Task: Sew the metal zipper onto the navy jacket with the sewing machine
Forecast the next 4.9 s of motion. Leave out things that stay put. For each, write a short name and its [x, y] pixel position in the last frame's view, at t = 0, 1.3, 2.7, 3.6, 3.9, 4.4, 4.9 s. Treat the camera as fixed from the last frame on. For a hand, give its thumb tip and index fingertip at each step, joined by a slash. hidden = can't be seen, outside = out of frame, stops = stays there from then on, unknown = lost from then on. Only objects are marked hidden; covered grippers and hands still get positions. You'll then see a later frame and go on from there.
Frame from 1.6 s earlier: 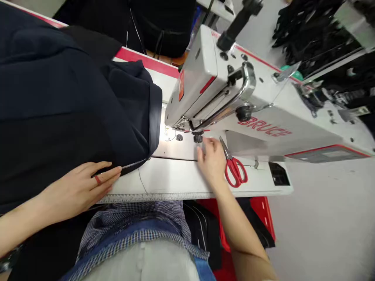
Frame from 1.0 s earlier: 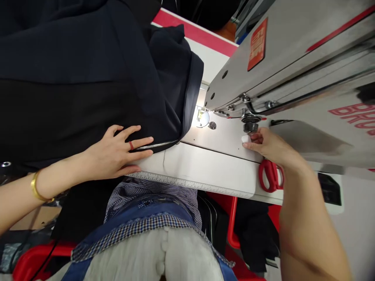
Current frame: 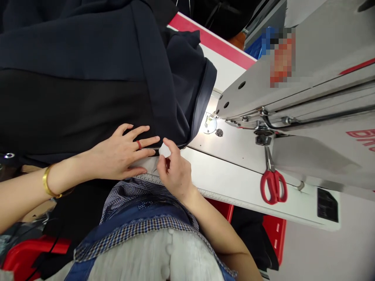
navy jacket: [111, 78] [103, 77] [67, 59] [91, 64] [130, 75] [108, 74] [101, 75]
metal zipper with black tape: [156, 148] [154, 148] outside [162, 157] [169, 155] [164, 157] [151, 157]
white tailor's chalk: [165, 150] [161, 152] [264, 153] [264, 153] [261, 151] [250, 153] [166, 159]
left hand: [146, 169]/[155, 154] [145, 169]/[154, 154] outside [138, 167]/[151, 163] [143, 171]/[156, 164] stops
right hand: [164, 157]/[164, 138] [161, 160]/[160, 143] [145, 153]/[165, 146] [187, 163]/[174, 158] [252, 151]/[265, 144] [244, 152]/[249, 154] [166, 164]/[167, 149]

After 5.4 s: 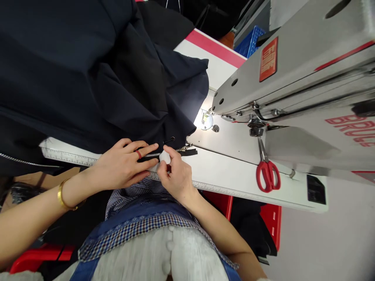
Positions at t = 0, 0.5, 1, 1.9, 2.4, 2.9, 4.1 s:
navy jacket: [103, 78] [102, 77] [97, 76] [86, 74] [71, 70] hidden outside
metal zipper with black tape: [152, 155] [152, 156] [155, 156] [185, 152] [168, 129] hidden outside
white tailor's chalk: [165, 158] [164, 158] [167, 164] [252, 153] [252, 153] [252, 153] hidden
left hand: [147, 170]/[154, 162] [148, 170]/[155, 162] [147, 171]/[155, 162] [181, 152]/[187, 145] [170, 136]/[163, 135] unknown
right hand: [165, 162]/[164, 147] [165, 162]/[162, 147] [169, 169]/[166, 153] [192, 156]/[188, 145] [171, 125]/[164, 133] unknown

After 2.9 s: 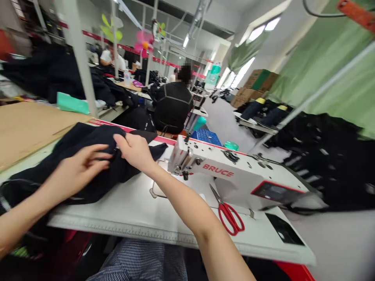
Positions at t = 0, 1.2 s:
navy jacket: [88, 164] [77, 169]
left hand: [104, 166]/[105, 150] [22, 220]/[31, 226]
right hand: [115, 133]/[123, 148] [95, 129]/[99, 116]

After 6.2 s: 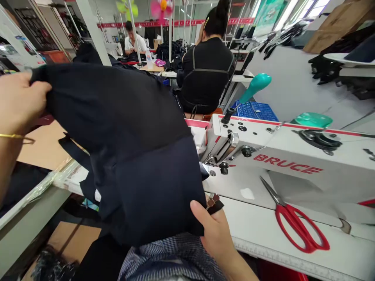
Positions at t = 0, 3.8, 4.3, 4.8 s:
navy jacket: [132, 148] [169, 173] [164, 178] [164, 178]
metal zipper with black tape: [213, 203] [199, 188] [197, 227] [192, 268]
right hand: [192, 201]/[183, 189] [202, 185]/[198, 175] [189, 230]/[183, 230] [198, 252]/[185, 224]

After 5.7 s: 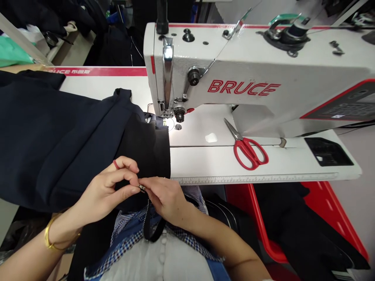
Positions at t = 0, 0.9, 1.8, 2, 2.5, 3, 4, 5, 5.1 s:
navy jacket: [76, 144] [84, 135] [107, 127] [112, 123] [114, 123] [112, 124] [117, 121] stops
metal zipper with black tape: [147, 215] [170, 174] [169, 157] [169, 155] stops
left hand: [137, 183]/[134, 188] [162, 145]/[161, 142] [156, 135]/[155, 135] [158, 135]/[158, 134] [160, 136]/[162, 132] [158, 126]/[159, 128] [160, 129]/[161, 130] [161, 128]/[162, 128] [161, 129]/[165, 129]
right hand: [146, 189]/[135, 182] [169, 154]/[161, 153] [170, 138]/[167, 141] [172, 138]/[168, 141] [171, 135]/[168, 138] [170, 134]/[166, 137] [171, 131]/[167, 138] [169, 133]/[165, 133] [169, 133]/[164, 132]

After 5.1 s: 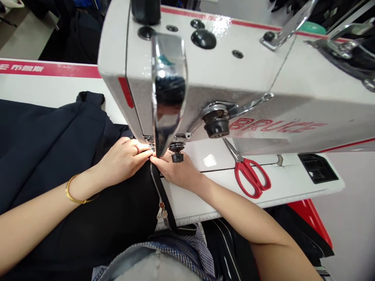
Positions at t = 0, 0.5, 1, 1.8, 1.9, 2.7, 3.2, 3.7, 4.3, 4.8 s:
navy jacket: [67, 164] [63, 165] [36, 177] [14, 214] [13, 216] [49, 190] [51, 177] outside outside [24, 221]
metal zipper with black tape: [159, 191] [160, 187] [157, 195] [166, 213] [154, 213] [154, 202] [153, 180] [159, 180] [153, 190] [163, 186]
left hand: [148, 157]/[153, 153] [149, 156]/[152, 152] [149, 190]/[151, 162] [135, 224]/[145, 198] [135, 221]/[145, 197] [147, 179]/[153, 168] [147, 153]/[150, 146] [152, 177]/[148, 171] [138, 131]/[137, 129] [160, 187]/[163, 170]
right hand: [159, 162]/[152, 158] [163, 150]/[164, 157] [161, 196]/[152, 189] [174, 243]/[167, 221] [159, 251]/[154, 227] [150, 237]/[148, 216] [151, 198]/[148, 184] [162, 190]/[156, 180] [151, 201]/[146, 192] [168, 199]/[159, 188]

